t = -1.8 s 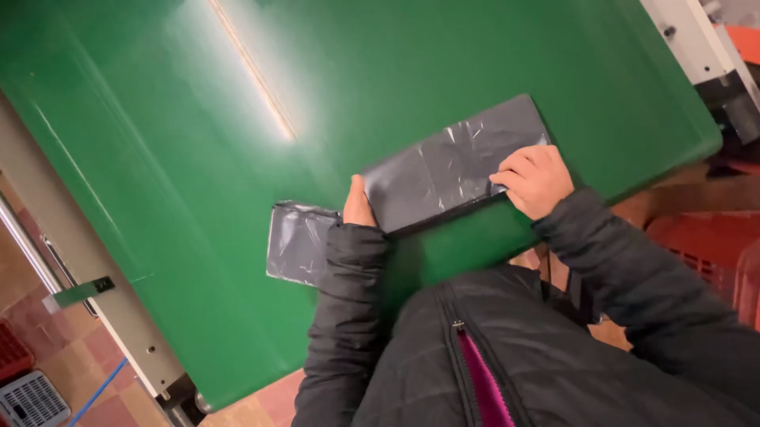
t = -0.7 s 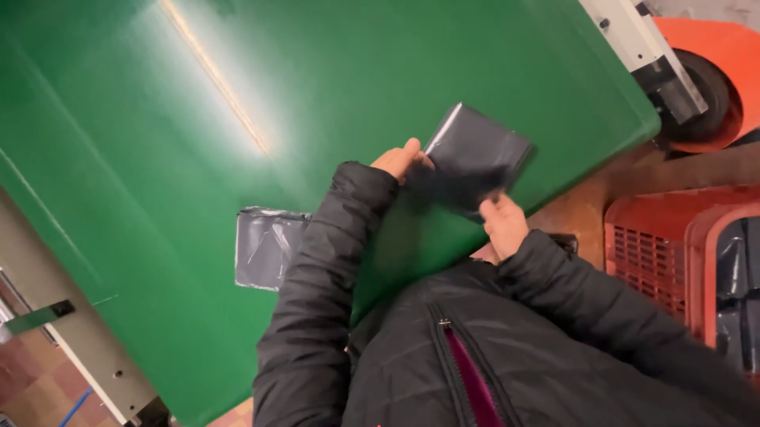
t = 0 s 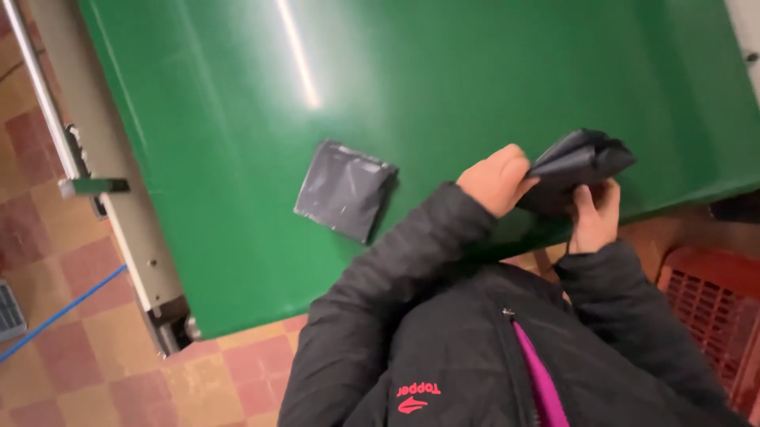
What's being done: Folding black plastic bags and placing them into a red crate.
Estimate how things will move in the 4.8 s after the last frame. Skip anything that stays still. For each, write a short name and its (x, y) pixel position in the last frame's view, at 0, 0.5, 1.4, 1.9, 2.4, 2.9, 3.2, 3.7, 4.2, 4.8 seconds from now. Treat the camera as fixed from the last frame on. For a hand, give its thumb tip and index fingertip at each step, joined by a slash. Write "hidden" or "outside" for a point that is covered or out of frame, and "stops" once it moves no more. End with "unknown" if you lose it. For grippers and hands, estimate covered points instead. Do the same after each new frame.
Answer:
black plastic bag: (572, 168) (333, 165) (344, 212) (361, 203) (381, 206) (652, 278) outside outside outside outside
black plastic bag: (346, 190) (333, 201) hidden hidden hidden hidden hidden hidden hidden hidden
left hand: (535, 183)/(525, 172) (300, 155)/(285, 158) (121, 205)/(73, 206) (152, 216)/(134, 225) (237, 236)/(220, 225) (580, 278)/(589, 268) (747, 323)/(732, 326) outside outside outside
right hand: (579, 183)/(586, 166) (360, 176)/(369, 155) (359, 190)/(355, 172) (375, 183)/(371, 167) (405, 192)/(412, 175) (706, 312)/(716, 298) outside outside outside outside

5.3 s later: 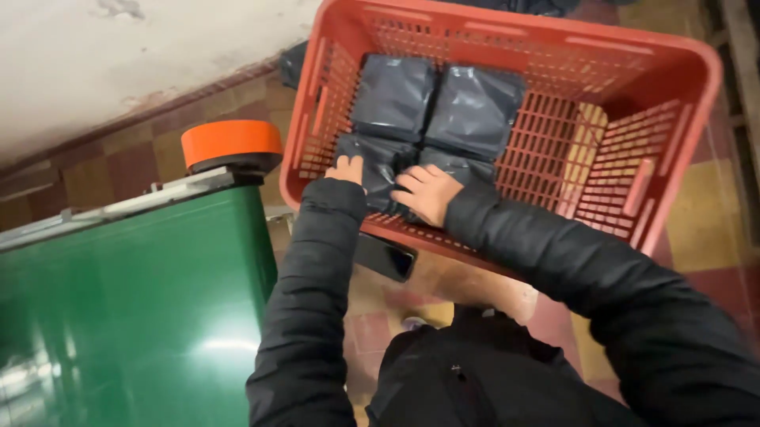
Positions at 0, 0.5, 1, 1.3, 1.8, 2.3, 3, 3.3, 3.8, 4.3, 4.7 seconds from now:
black plastic bag: (454, 178) (422, 187) hidden hidden hidden hidden hidden hidden hidden hidden hidden
left hand: (363, 189)/(355, 164) (366, 196)/(358, 184) outside outside outside outside outside outside outside outside outside
right hand: (413, 211)/(394, 196) (392, 214)/(377, 191) (396, 199)/(394, 190) (264, 422)/(263, 419) outside outside outside outside outside outside outside

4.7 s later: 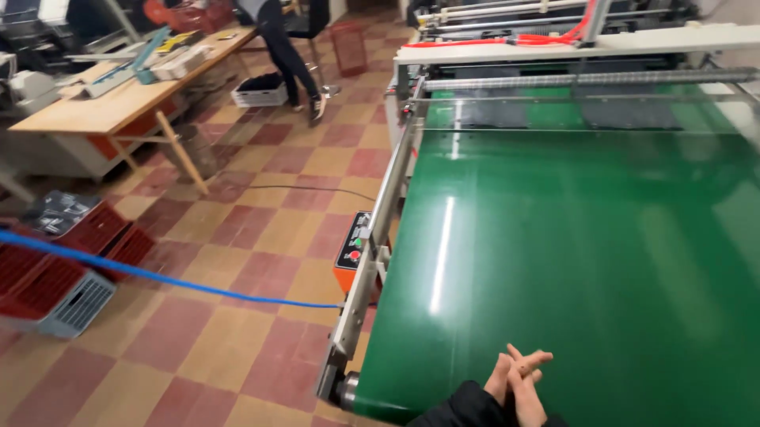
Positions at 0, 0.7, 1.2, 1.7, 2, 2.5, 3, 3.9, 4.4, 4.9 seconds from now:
black plastic bag: (492, 111) (492, 111) (492, 111) (492, 111) (492, 111) (492, 111) (521, 285) (491, 289) (431, 300) (435, 284)
left hand: (519, 374)/(530, 351) outside/(551, 412) (510, 370)/(484, 357) outside/(444, 404) outside/(429, 397) outside/(432, 386) (420, 418)/(421, 379) (394, 364)/(394, 359) (365, 272)/(356, 273) (427, 264)/(419, 248)
right hand: (518, 363)/(515, 345) (525, 364)/(494, 365) (529, 371)/(475, 376) (532, 412)/(540, 371) outside/(528, 389) outside outside (557, 405)/(541, 389) (476, 253)/(478, 249) (471, 237)/(473, 230)

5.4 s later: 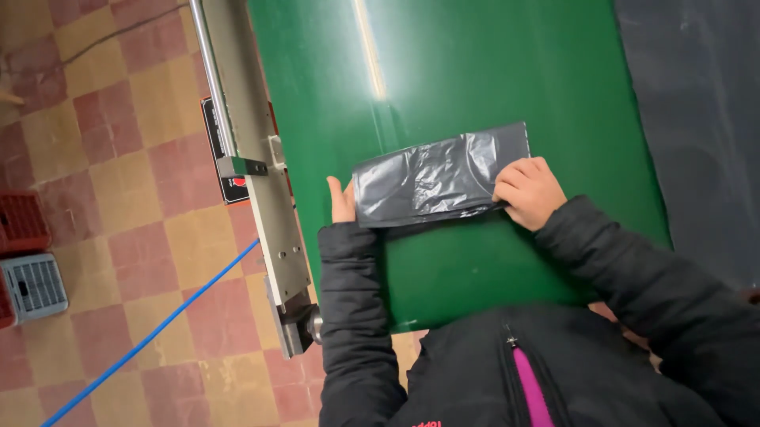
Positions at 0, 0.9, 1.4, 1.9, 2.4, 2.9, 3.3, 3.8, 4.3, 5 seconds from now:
black plastic bag: (439, 178) (461, 209) (450, 240) (441, 221) stops
black plastic bag: (701, 119) (701, 119) (701, 119) (680, 147) (669, 182) (637, 170) (627, 154) (635, 152) (665, 169) (735, 200)
left hand: (328, 178)/(370, 163) (431, 218)/(440, 223) (447, 254)/(418, 241) (704, 318)/(729, 301) (648, 201)/(645, 196) (582, 92)/(569, 89) (670, 139)/(663, 106) (567, 135)/(575, 131) (638, 218)/(640, 209) (752, 180)/(726, 168)
right hand: (504, 200)/(498, 199) (482, 254)/(472, 249) (534, 287)/(519, 281) (710, 322)/(701, 304) outside (747, 65)/outside (718, 66)/(718, 51) outside/(758, 167) (651, 229)/(643, 206) outside

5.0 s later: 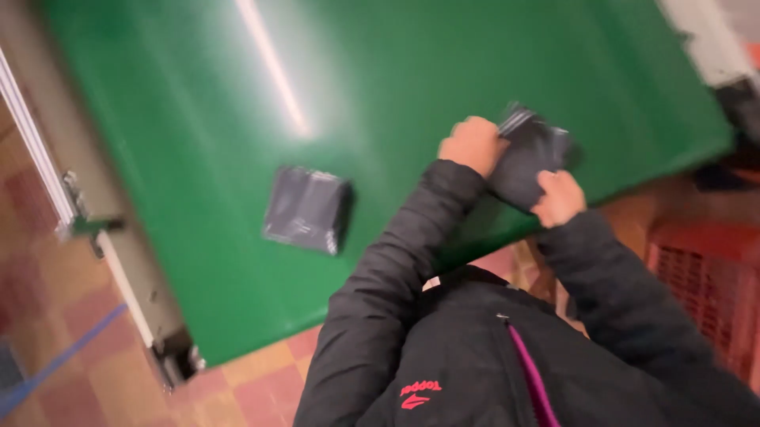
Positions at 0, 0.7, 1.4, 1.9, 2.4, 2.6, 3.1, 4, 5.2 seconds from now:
black plastic bag: (308, 209) (311, 228) hidden hidden hidden hidden hidden hidden hidden
black plastic bag: (531, 160) (329, 177) (509, 234) outside outside hidden hidden hidden hidden
black plastic bag: hidden hidden hidden hidden (421, 60) (421, 60) (421, 60) (307, 214) (296, 193)
left hand: (505, 146)/(485, 141) (294, 179)/(266, 179) (516, 240)/(533, 218) (607, 273)/(619, 248) (538, 289)/(534, 264) (542, 295)/(544, 271) (363, 296)/(337, 273) (295, 299)/(293, 290) (219, 201)/(252, 181)
right hand: (542, 175)/(543, 172) (338, 192)/(347, 160) (564, 258)/(579, 222) outside outside outside (426, 290)/(401, 258) (446, 251)/(436, 242) (313, 142)/(301, 136)

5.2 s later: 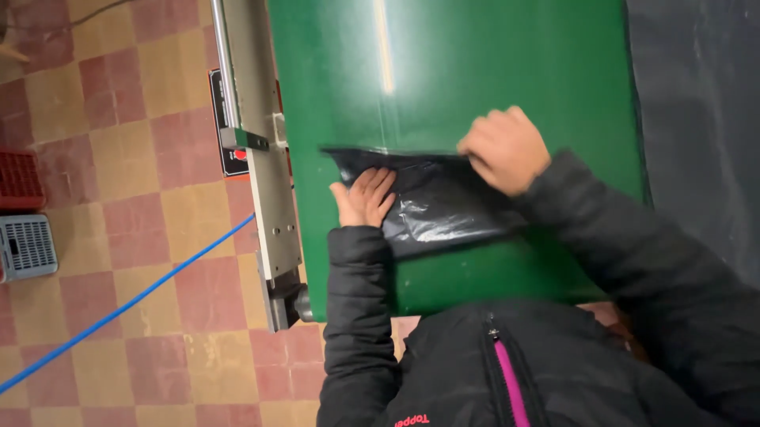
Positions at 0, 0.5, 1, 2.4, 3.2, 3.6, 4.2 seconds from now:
black plastic bag: (433, 202) (443, 209) (435, 222) (424, 264) stops
black plastic bag: (701, 119) (701, 119) (701, 119) (664, 173) (623, 145) (630, 138) (647, 128)
left hand: (344, 180)/(375, 166) (386, 209)/(369, 190) (427, 247)/(395, 208) (647, 330)/(678, 311) (569, 103)/(556, 98) (632, 100)/(615, 78) (550, 127)/(582, 118)
right hand: (471, 157)/(464, 150) (479, 239)/(472, 211) (457, 230)/(463, 182) (647, 327)/(636, 310) (752, 72)/outside (706, 42)/(715, 16) outside

